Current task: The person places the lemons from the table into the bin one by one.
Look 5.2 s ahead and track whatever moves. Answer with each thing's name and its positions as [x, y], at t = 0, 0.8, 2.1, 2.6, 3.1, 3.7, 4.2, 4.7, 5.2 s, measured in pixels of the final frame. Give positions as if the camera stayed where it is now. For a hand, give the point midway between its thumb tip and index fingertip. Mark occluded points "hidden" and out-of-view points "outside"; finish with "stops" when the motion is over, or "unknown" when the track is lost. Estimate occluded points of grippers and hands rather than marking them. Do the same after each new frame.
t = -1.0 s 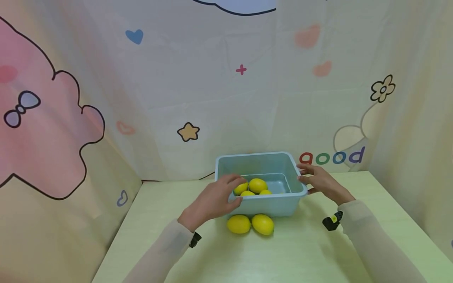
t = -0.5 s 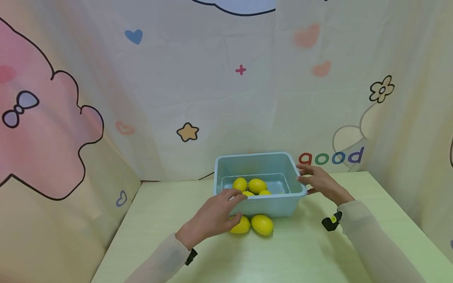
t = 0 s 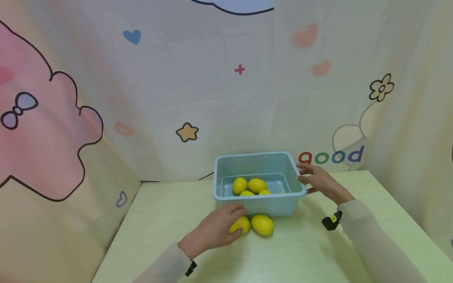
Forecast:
yellow lemon: [239, 225] [240, 226] [241, 242] [240, 247] [242, 241] [242, 227] [240, 211] [240, 198] [239, 177]
left hand: [247, 216] [245, 220] [247, 237] [246, 242] [249, 237] [248, 222] [245, 209] [246, 196] [246, 177]

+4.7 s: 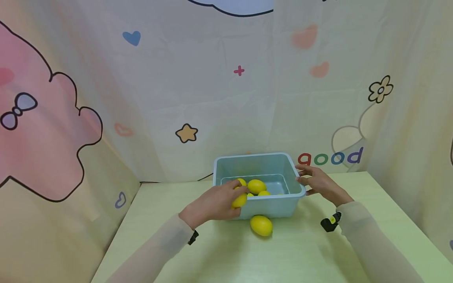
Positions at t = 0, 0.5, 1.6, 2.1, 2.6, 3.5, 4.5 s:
yellow lemon: [239, 199] [240, 178] [239, 158] [236, 158] [235, 162] [231, 189] [231, 189]
left hand: [245, 197] [246, 178] [245, 158] [241, 159] [240, 163] [238, 165] [242, 162]

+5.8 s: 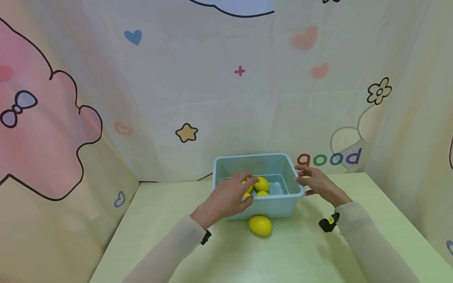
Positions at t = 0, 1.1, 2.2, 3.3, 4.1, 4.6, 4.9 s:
yellow lemon: [260, 226] [260, 226] [264, 229] [262, 247] [259, 236] [258, 225] [256, 214]
left hand: [256, 186] [266, 219] [269, 226] [266, 242] [264, 232] [263, 221] [261, 212]

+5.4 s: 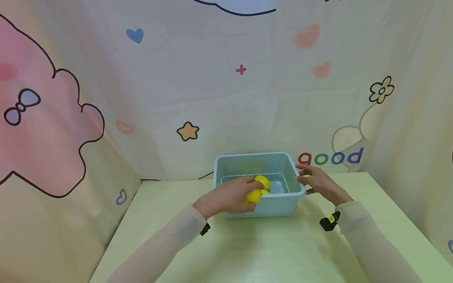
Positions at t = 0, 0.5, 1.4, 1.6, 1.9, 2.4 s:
yellow lemon: [253, 195] [251, 181] [256, 170] [255, 169] [254, 169] [253, 172]
left hand: [259, 193] [258, 180] [260, 172] stops

